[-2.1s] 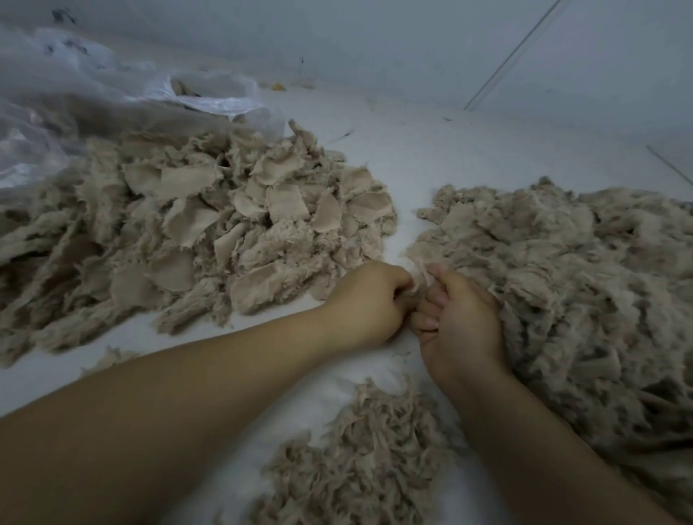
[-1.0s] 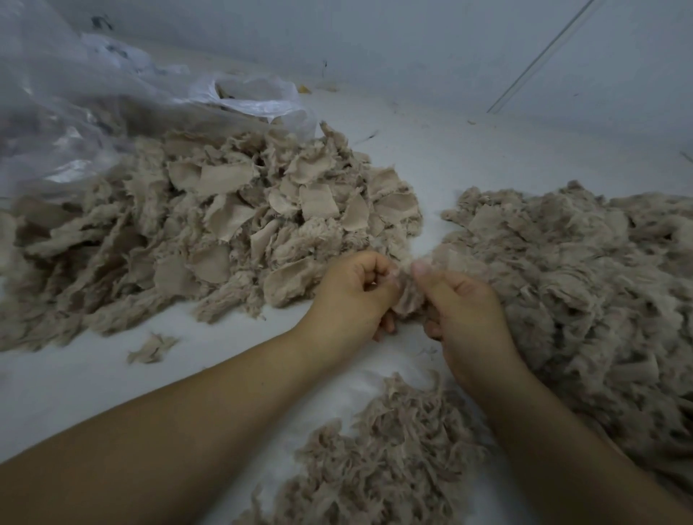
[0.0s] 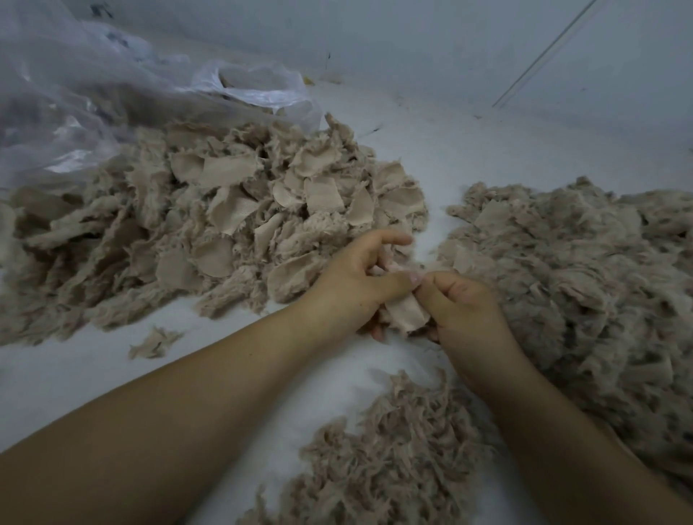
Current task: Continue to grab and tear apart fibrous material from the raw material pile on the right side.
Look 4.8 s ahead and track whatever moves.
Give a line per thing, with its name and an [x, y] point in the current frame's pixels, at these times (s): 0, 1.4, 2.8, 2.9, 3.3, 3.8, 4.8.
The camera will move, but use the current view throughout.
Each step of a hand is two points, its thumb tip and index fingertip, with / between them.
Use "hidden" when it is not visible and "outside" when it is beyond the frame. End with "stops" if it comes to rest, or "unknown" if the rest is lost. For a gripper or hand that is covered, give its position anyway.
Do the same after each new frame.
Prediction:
beige fabric scrap: [404, 306] [400, 293] hidden hidden hidden hidden hidden
beige fabric scrap: hidden hidden [397, 270] [395, 268] [411, 273] [411, 271] [404, 275]
left hand: [420, 276]/[417, 257] [401, 285]/[375, 305] [360, 269]/[360, 275] [364, 263]/[363, 269] [387, 273]/[396, 271] [396, 315]/[383, 321] [405, 329]/[385, 340]
right hand: [413, 271]/[393, 297] [418, 264]/[400, 288] [427, 268]/[424, 274] [419, 263]/[412, 274] [415, 246]/[421, 289] [407, 276]/[397, 277] [417, 272]/[440, 289]

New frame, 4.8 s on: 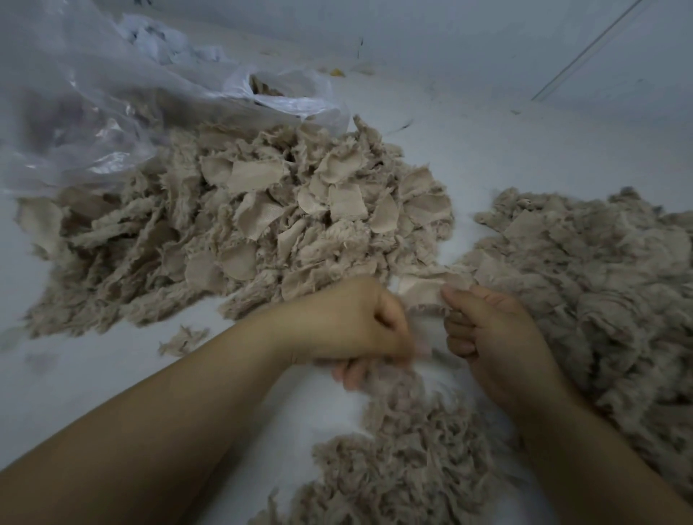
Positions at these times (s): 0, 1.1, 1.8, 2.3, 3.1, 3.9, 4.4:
beige fabric scrap: [424, 290] [461, 291] [423, 326] [419, 296] [421, 256] hidden hidden
beige fabric scrap: hidden hidden hidden [423, 334] [423, 334] [426, 317] [431, 310]
left hand: [421, 348]/[401, 356] [454, 284]/[453, 288] [403, 314]/[395, 331] [404, 279]/[400, 292] [401, 235]/[406, 248] [410, 291]/[405, 298] [403, 285]/[403, 300]
right hand: [439, 287]/[461, 309] [479, 287]/[461, 278] [461, 286]/[468, 296] [437, 284]/[427, 301] [434, 285]/[428, 308] [438, 275]/[430, 321] [444, 279]/[432, 311]

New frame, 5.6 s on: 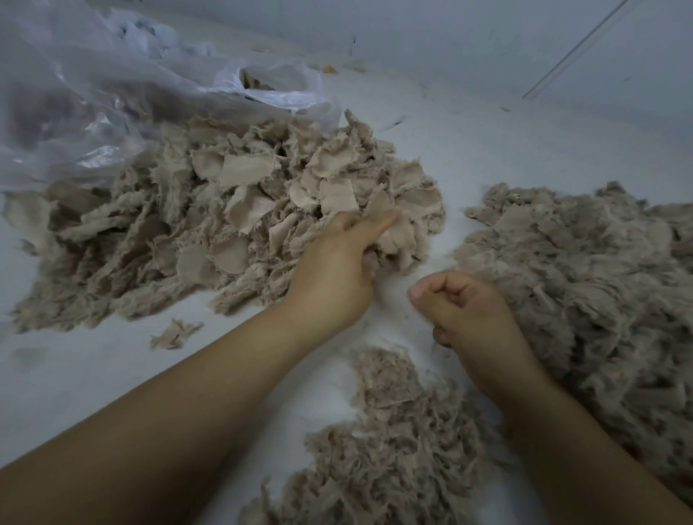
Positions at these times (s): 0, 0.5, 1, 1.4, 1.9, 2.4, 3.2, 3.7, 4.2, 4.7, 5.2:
frayed beige fabric scrap: [387, 378] [382, 366] [371, 310] [389, 312] [375, 220] hidden hidden hidden hidden hidden hidden
oval beige fabric piece: hidden hidden hidden hidden hidden hidden [469, 326] [439, 294] [415, 287] [424, 288] [421, 269]
left hand: [360, 258]/[392, 217] [380, 325]/[372, 330] [380, 271]/[378, 272] [391, 278]/[384, 271] [372, 247]/[369, 227] [401, 353]/[421, 359] [450, 309]/[439, 315] [423, 295]/[412, 306] [417, 307]/[401, 306] [392, 281]/[412, 267] [393, 263]/[411, 240]
right hand: [406, 294]/[409, 301] [384, 325]/[385, 324] [394, 331]/[394, 346] [410, 296]/[402, 310] [452, 258]/[421, 287] [466, 251]/[437, 281] [518, 258]/[486, 277] [476, 263]/[458, 263] [442, 271]/[435, 274] [450, 255]/[437, 289] [425, 272]/[418, 284]

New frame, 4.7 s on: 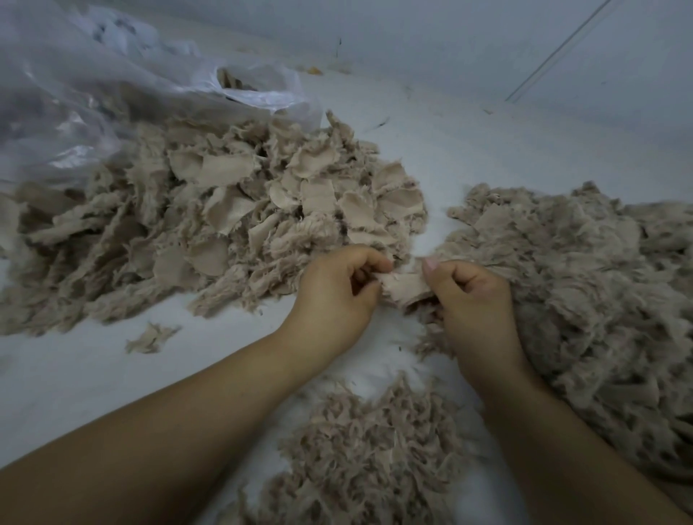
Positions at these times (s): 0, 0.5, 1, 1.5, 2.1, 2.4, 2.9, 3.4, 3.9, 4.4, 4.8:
oval beige fabric piece: [404, 287] [400, 268] [397, 274] [409, 269] [430, 273] [422, 274] [414, 275] [400, 279] [401, 281] [283, 183] [283, 183]
frayed beige fabric scrap: hidden hidden hidden hidden [368, 326] [371, 348] [393, 351] [393, 351] [393, 351] [398, 350] [401, 279]
left hand: [372, 281]/[391, 267] [373, 263]/[390, 239] [383, 255]/[380, 235] [409, 266]/[393, 273] [389, 300]/[384, 313] [415, 310]/[388, 320] [405, 280]/[377, 301] [381, 267]/[374, 295] [390, 270]/[375, 288] [401, 330]/[383, 328] [377, 266]/[367, 266]
right hand: [429, 254]/[417, 288] [404, 271]/[397, 283] [405, 273]/[419, 314] [423, 257]/[408, 298] [432, 256]/[422, 287] [422, 261]/[411, 298] [416, 264]/[416, 305] [413, 267]/[421, 314] [424, 256]/[423, 309] [428, 256]/[402, 288] [390, 285]/[393, 303]

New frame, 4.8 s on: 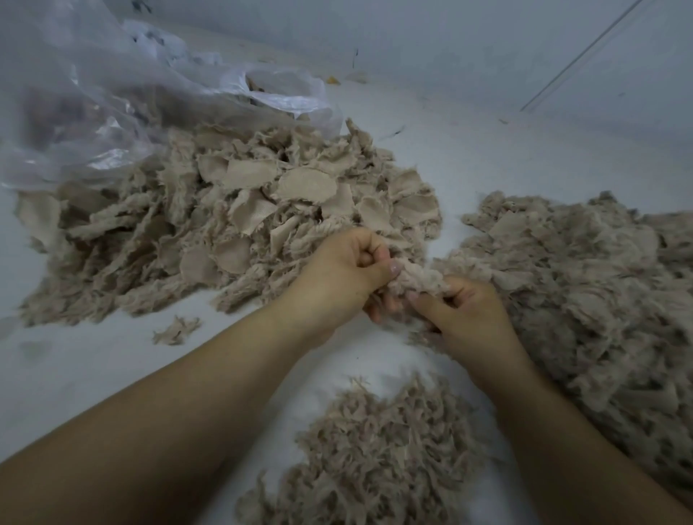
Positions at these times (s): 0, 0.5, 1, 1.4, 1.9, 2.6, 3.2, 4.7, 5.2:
frayed beige fabric scrap: [417, 280] [419, 290] [420, 303] [424, 291] [413, 301] [427, 289] [435, 282] hidden hidden
frayed beige fabric scrap: hidden hidden hidden hidden hidden hidden [436, 333] [436, 333] [426, 275]
left hand: [393, 268]/[384, 268] [412, 291]/[405, 275] [397, 303]/[380, 322] [412, 261]/[401, 281] [397, 327]/[384, 322] [413, 294]/[412, 295] [419, 278]/[395, 303] [392, 353]/[405, 360] [393, 260]/[399, 271]
right hand: [406, 286]/[408, 304] [429, 264]/[409, 306] [425, 274]/[428, 303] [400, 297]/[441, 328] [429, 267]/[414, 299] [429, 260]/[419, 300] [441, 273]/[433, 296] [456, 253]/[421, 279] [456, 252]/[439, 294]

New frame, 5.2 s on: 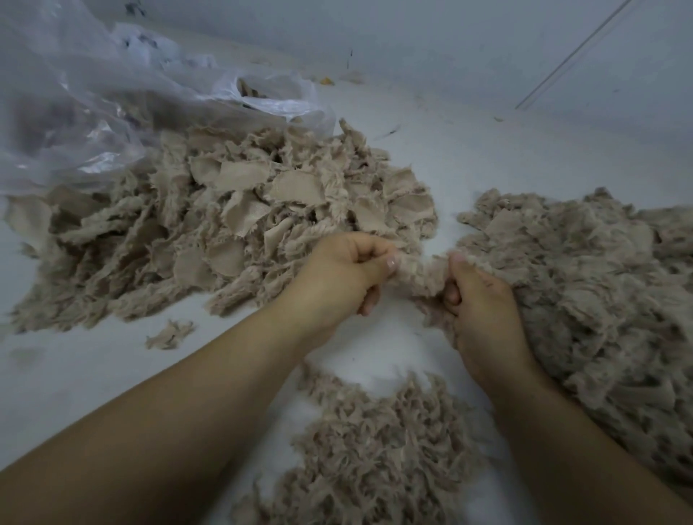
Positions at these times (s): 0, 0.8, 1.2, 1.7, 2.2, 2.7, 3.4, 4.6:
frayed beige fabric scrap: [420, 274] [395, 292] [401, 306] [398, 290] [408, 278] [394, 257] hidden hidden
beige fabric scrap: hidden hidden hidden hidden hidden hidden [434, 300] [414, 282]
left hand: [388, 260]/[394, 271] [402, 263]/[398, 268] [408, 285]/[405, 295] [392, 255]/[397, 274] [391, 261]/[389, 291] [361, 226]/[381, 258] [432, 296]/[417, 301] [404, 292]/[397, 295]
right hand: [451, 251]/[434, 293] [406, 289]/[409, 284] [417, 288]/[414, 287] [410, 275]/[404, 276] [425, 259]/[404, 280] [441, 271]/[439, 289] [466, 256]/[454, 282] [434, 262]/[414, 276]

